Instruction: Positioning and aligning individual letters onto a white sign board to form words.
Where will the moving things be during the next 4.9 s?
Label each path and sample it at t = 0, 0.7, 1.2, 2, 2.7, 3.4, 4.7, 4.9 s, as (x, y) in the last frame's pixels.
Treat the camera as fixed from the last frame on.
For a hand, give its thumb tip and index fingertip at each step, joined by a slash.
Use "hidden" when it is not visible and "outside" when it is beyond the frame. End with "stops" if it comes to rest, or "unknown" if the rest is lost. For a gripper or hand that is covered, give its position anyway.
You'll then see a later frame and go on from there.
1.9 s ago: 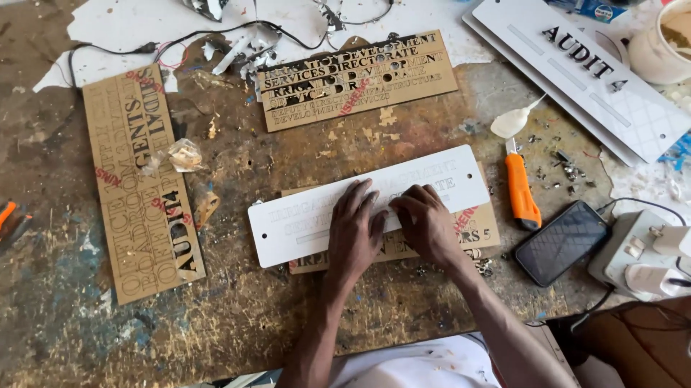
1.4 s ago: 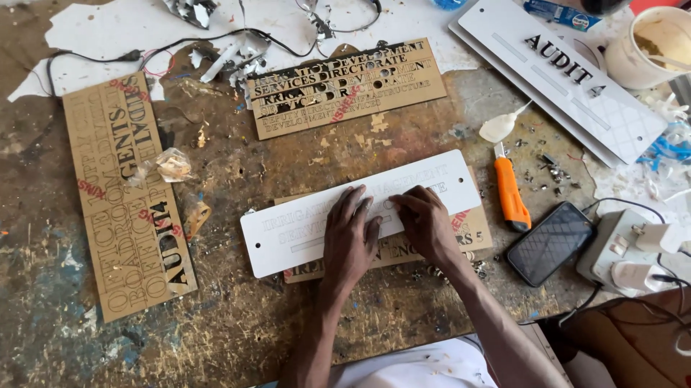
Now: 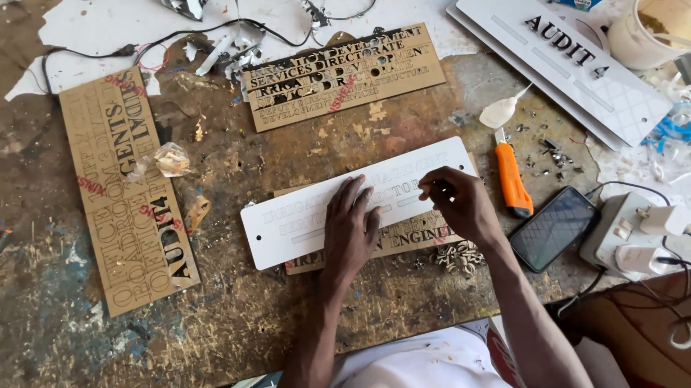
right hand: (426, 190)/(422, 183) (403, 184)/(399, 191) (405, 193)/(400, 198) (413, 214)/(406, 214) (413, 190)/(406, 191) (424, 187)/(421, 188) (427, 191)/(420, 197) (416, 188)/(411, 188)

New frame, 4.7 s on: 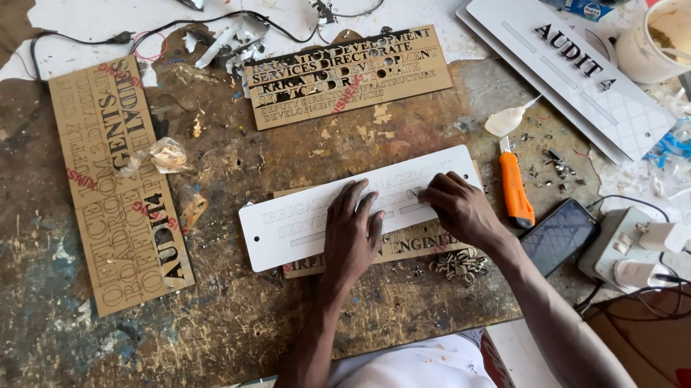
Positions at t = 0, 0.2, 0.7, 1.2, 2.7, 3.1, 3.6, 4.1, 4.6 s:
right hand: (430, 197)/(423, 203) (419, 193)/(414, 193) (416, 192)/(412, 193) (418, 193)/(412, 193) (427, 191)/(422, 195) stops

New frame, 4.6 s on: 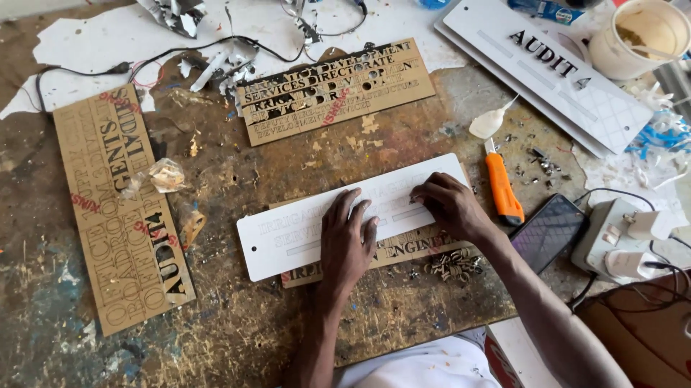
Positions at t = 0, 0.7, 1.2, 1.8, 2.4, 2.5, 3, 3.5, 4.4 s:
left hand: (374, 219)/(370, 205) (376, 219)/(370, 206) (391, 210)/(387, 196) (412, 200)/(413, 193) (411, 199)/(413, 192) (411, 200)/(413, 195) (410, 198)/(414, 194) (402, 209)/(411, 211) (407, 206)/(415, 207)
right hand: (421, 199)/(413, 199) (467, 184)/(464, 185) (467, 179)/(458, 176) (430, 192)/(426, 195) (430, 196)/(423, 200) (435, 203)/(426, 205) (508, 182)/(504, 180) (433, 195)/(425, 192) (432, 192)/(427, 190)

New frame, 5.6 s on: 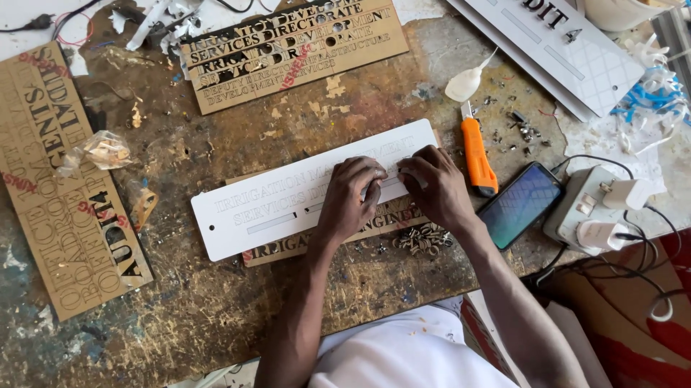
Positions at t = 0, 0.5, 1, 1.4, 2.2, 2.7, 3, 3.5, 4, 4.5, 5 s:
left hand: (377, 181)/(384, 180) (377, 180)/(385, 179) (377, 180)/(384, 180) (377, 180)/(384, 180) (377, 180)/(385, 180) (377, 180)/(385, 180) (378, 180)/(384, 180) (378, 180)/(386, 181) (319, 197)/(328, 189) (355, 187)/(377, 179) (252, 237)/(243, 215)
right hand: (404, 175)/(401, 168) (462, 143)/(461, 141) (415, 155)/(410, 157) (418, 164)/(410, 166) (416, 164)/(412, 169) (410, 160)/(409, 160) (402, 161)/(407, 161) (435, 151)/(436, 152) (491, 169)/(501, 171) (342, 240)/(333, 220) (290, 257)/(280, 215)

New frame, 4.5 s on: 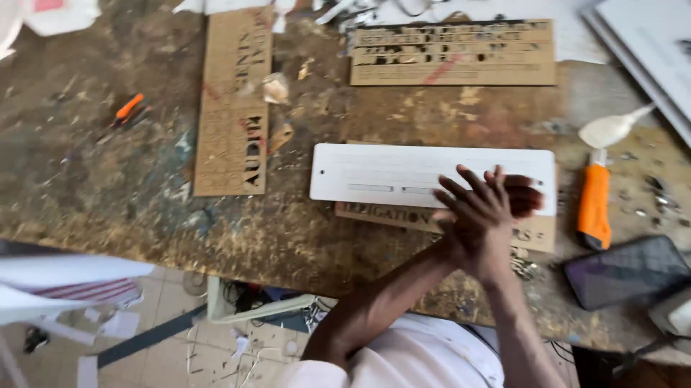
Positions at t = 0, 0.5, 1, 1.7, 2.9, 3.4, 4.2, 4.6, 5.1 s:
white engraved sign board: (432, 179) (432, 179) (432, 179) (432, 179) (432, 179) (432, 179) (425, 182) (452, 183) (454, 183)
left hand: (456, 179)/(477, 182) (349, 195)/(346, 177) (375, 198)/(363, 170) (465, 198)/(481, 188) (504, 256)/(520, 206) (433, 179)/(463, 176) (455, 216)/(462, 198) (485, 225)/(493, 205) (465, 242)/(475, 233)
right hand: (432, 215)/(432, 193) (369, 227)/(375, 188) (449, 211)/(475, 173) (560, 194)/(537, 169) (581, 187)/(530, 166) (441, 216)/(433, 216) (467, 209)/(462, 196) (496, 214)/(491, 196) (507, 240)/(508, 228)

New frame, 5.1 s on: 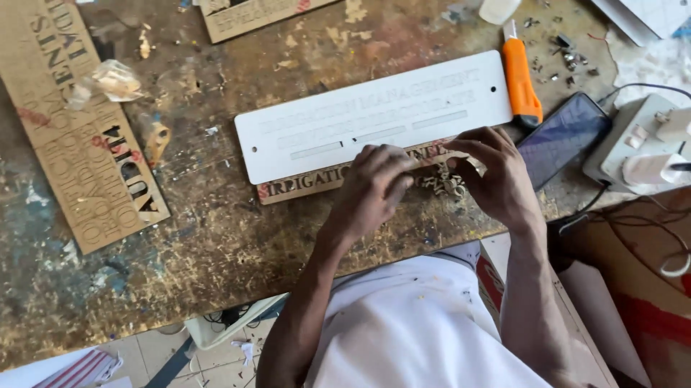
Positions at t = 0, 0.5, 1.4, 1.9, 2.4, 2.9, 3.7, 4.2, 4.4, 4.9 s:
small cut-out letter: hidden hidden hidden (404, 182) (289, 150) (275, 148) stops
small cut-out letter: hidden hidden hidden hidden (354, 157) (321, 144) (297, 150) (302, 147) stops
left hand: (408, 178)/(415, 165) (422, 193)/(424, 178) (421, 195)/(421, 185) (407, 191)/(405, 181) (289, 155)/(287, 141) (281, 153)/(275, 143) (269, 156)/(269, 146) stops
right hand: (447, 161)/(445, 147) (451, 196)/(442, 179) (474, 175)/(471, 162) (441, 174)/(443, 165) (356, 169)/(348, 154) (323, 151)/(313, 137) (307, 154)/(290, 146) (303, 150)/(304, 147) (307, 153)/(317, 150) (307, 147)/(298, 142)

